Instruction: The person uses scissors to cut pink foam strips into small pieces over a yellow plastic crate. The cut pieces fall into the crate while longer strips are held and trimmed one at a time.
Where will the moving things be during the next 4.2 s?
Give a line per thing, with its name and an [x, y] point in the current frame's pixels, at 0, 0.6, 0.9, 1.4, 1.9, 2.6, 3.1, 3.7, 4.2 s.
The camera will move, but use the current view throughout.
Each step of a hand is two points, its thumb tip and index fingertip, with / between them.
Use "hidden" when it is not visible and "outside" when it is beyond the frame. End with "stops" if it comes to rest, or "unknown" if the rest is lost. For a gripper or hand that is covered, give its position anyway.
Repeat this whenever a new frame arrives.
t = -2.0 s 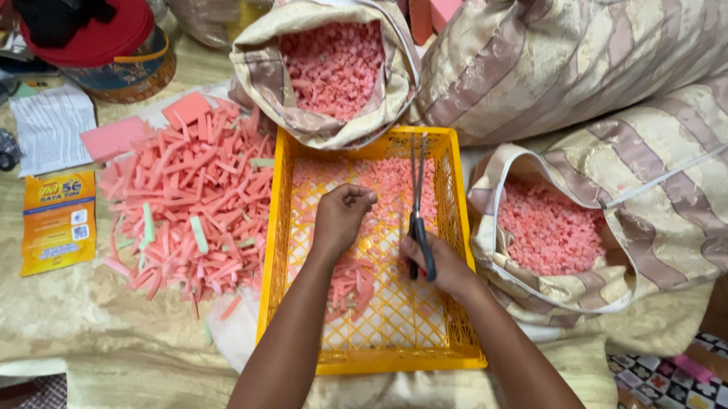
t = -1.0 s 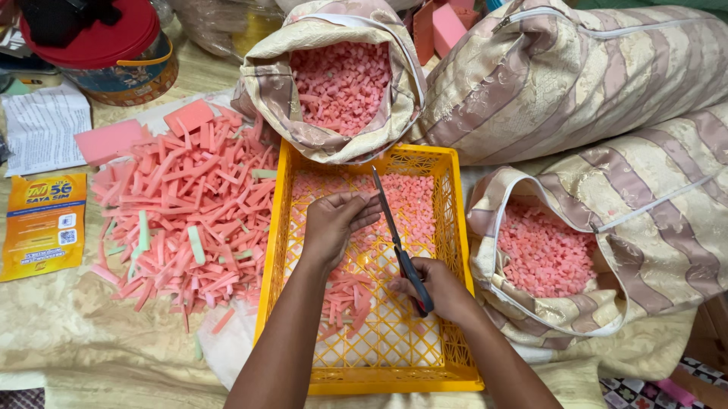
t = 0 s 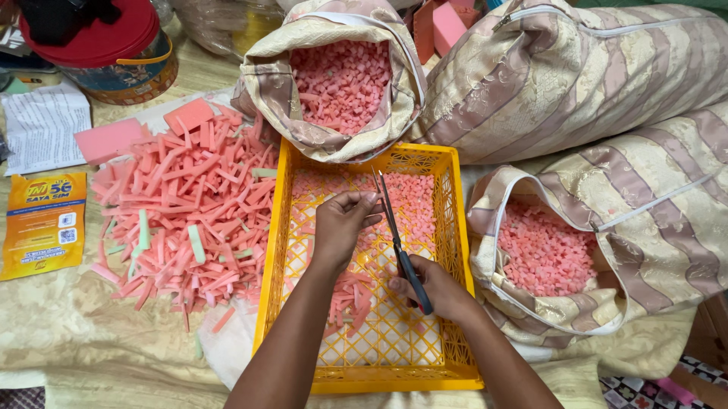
black-handled scissors: [397, 242] [432, 220] [431, 224] [434, 224] [434, 224] [432, 224] [421, 230] [408, 237] [405, 238]
small heap of foam strips: [348, 300] [348, 300] [348, 300] [356, 302] [366, 297] stops
left hand: [371, 196]/[375, 196] [332, 225]/[335, 217] [348, 251]/[326, 220] [350, 262]/[354, 250] [311, 275]/[308, 269] [324, 241]/[333, 233] [379, 203]/[378, 198] [377, 199]/[373, 196] [370, 197]/[370, 198]
right hand: [390, 282]/[397, 280] [421, 247]/[410, 259] [420, 249]/[412, 259] [421, 251]/[416, 264] [420, 252]/[417, 264] [419, 252]/[416, 264] [411, 261]/[410, 268] [402, 271]/[401, 273] [398, 273]/[406, 279]

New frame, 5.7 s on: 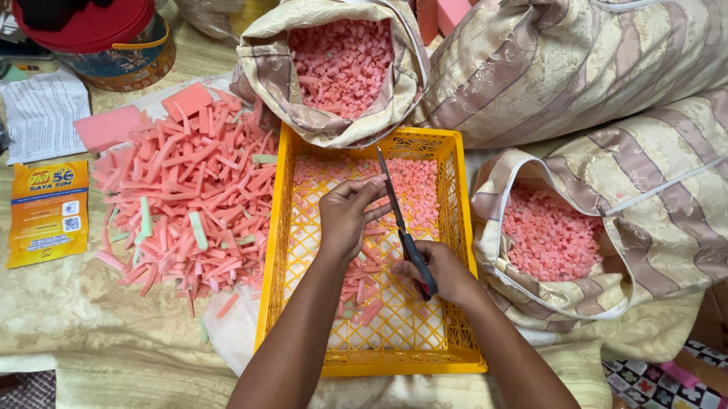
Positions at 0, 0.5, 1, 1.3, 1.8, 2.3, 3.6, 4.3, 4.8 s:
black-handled scissors: [402, 228] [401, 227] [402, 229] [415, 220] [430, 209] [429, 210] [409, 224] stops
pink foam strip: hidden hidden hidden hidden hidden [378, 202] [381, 174] [383, 179] [385, 180]
left hand: [373, 183]/[377, 185] [377, 186]/[382, 186] [379, 185]/[385, 183] [378, 183]/[380, 189] [374, 235]/[379, 228] [384, 207]/[383, 204] [364, 180]/[370, 180] [370, 183]/[374, 184] [374, 184]/[375, 184]
right hand: [393, 268]/[406, 271] [393, 265]/[398, 265] [394, 265]/[397, 262] [400, 248]/[407, 252] [414, 240]/[415, 248] [411, 240]/[412, 248] [395, 255]/[394, 257] stops

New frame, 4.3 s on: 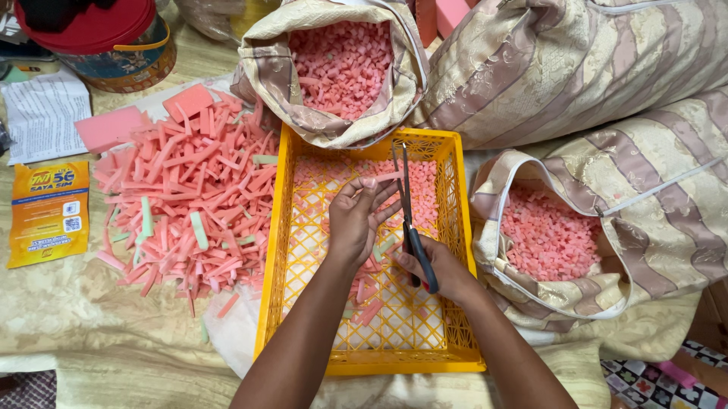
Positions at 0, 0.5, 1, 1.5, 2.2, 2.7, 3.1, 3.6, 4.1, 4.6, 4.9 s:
black-handled scissors: [408, 223] [409, 223] [408, 222] [408, 223] [407, 224] [405, 224] [404, 226] [404, 227] [424, 214] [452, 202] [450, 203]
left hand: [371, 182]/[375, 184] [374, 184]/[376, 183] [375, 186]/[375, 184] [376, 188]/[377, 187] [381, 188]/[381, 194] [378, 187]/[385, 185] [382, 189]/[388, 185] [382, 189]/[389, 184] [381, 186]/[385, 198] [398, 252]/[394, 241] [398, 233]/[397, 234]
right hand: [394, 256]/[395, 257] [395, 255]/[393, 254] [397, 256]/[396, 253] [396, 257]/[395, 255] [393, 258]/[394, 257] [397, 261]/[399, 262] [394, 261]/[395, 257] [395, 262]/[395, 257] [411, 239]/[413, 250] [440, 224]/[425, 240] [437, 226]/[425, 240]

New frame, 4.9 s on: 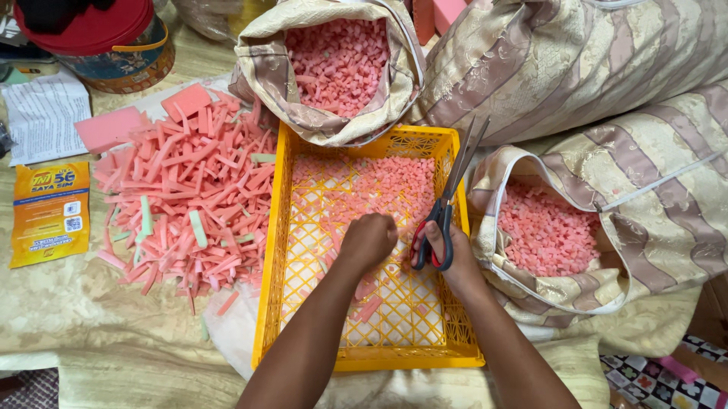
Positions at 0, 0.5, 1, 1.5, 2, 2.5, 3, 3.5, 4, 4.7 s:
black-handled scissors: [444, 200] [414, 212] [402, 217] [400, 221] stops
left hand: [394, 231]/[392, 232] [377, 186]/[373, 180] [372, 184]/[375, 180] [362, 179]/[367, 181] [367, 181]/[372, 179] [367, 180]/[373, 179] [369, 182]/[377, 179] stops
right hand: [431, 223]/[420, 238] [402, 241]/[403, 252] [393, 252]/[398, 253] [392, 257]/[399, 260] [395, 257]/[397, 258] [392, 259]/[399, 259] [392, 260]/[397, 259] [390, 262]/[396, 259] [392, 260]/[399, 263] [391, 261]/[400, 264]

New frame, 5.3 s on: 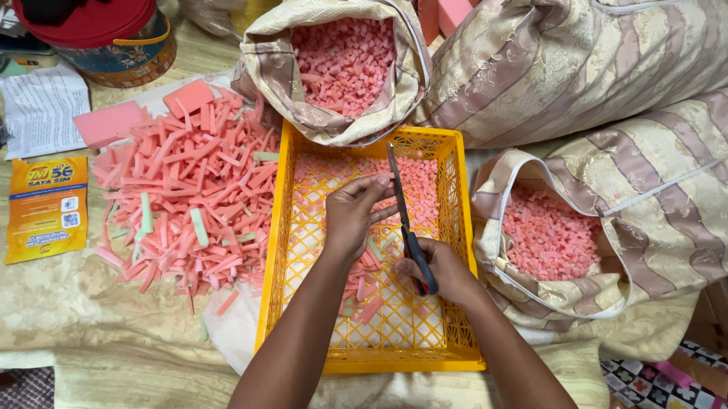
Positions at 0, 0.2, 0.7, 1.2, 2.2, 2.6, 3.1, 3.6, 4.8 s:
black-handled scissors: [405, 225] [405, 226] [429, 210] [448, 204] [437, 212] [422, 218] [412, 221] [405, 224] [406, 226]
pink foam strip: hidden hidden hidden hidden [375, 206] [379, 184] [387, 175] [382, 176] [389, 179]
left hand: [382, 182]/[388, 179] [383, 183]/[389, 181] [369, 182]/[370, 197] [327, 212]/[330, 222] [370, 202]/[370, 192] [366, 179]/[362, 172] [376, 181]/[376, 169] [377, 180]/[377, 177] [385, 183]/[390, 179]
right hand: [398, 263]/[404, 265] [396, 264]/[400, 259] [417, 238]/[409, 247] [434, 230]/[420, 232] [419, 242]/[415, 246] [408, 247]/[411, 254] [401, 254]/[403, 257] [399, 258]/[397, 261] [397, 261]/[399, 258]

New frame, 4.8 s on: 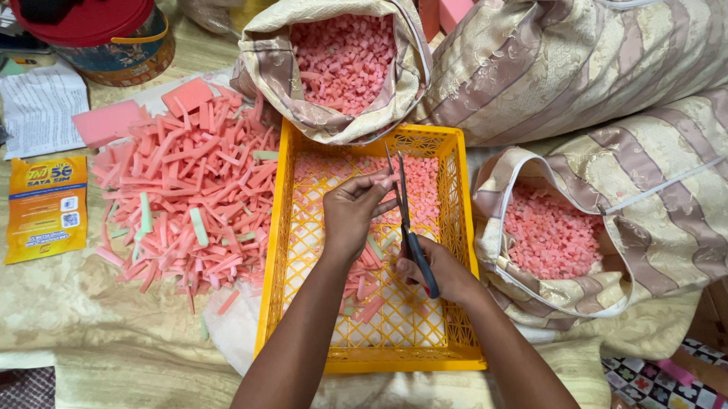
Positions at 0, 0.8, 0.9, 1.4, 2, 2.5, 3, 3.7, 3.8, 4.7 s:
black-handled scissors: [405, 226] [406, 226] [405, 226] [405, 225] [423, 213] [440, 205] [438, 205] [408, 222] [405, 224] [401, 227]
pale green foam strip: [388, 240] [388, 240] [388, 240] [388, 240] [388, 240] [392, 238] [397, 235] [387, 180] [384, 181] [378, 183]
left hand: [384, 183]/[389, 178] [383, 182]/[385, 178] [383, 182]/[386, 178] [384, 183]/[388, 179] [387, 182]/[388, 185] [386, 247]/[384, 237] [388, 238]/[393, 234] [375, 186]/[376, 188] [372, 186]/[368, 188] [370, 185]/[366, 190]
right hand: [396, 262]/[398, 258] [396, 262]/[403, 262] [395, 264]/[403, 267] [398, 263]/[403, 263] [407, 244]/[410, 246] [420, 234]/[419, 239] [420, 234]/[420, 241] [400, 256]/[401, 258] [400, 260]/[398, 261] [394, 265]/[403, 265]

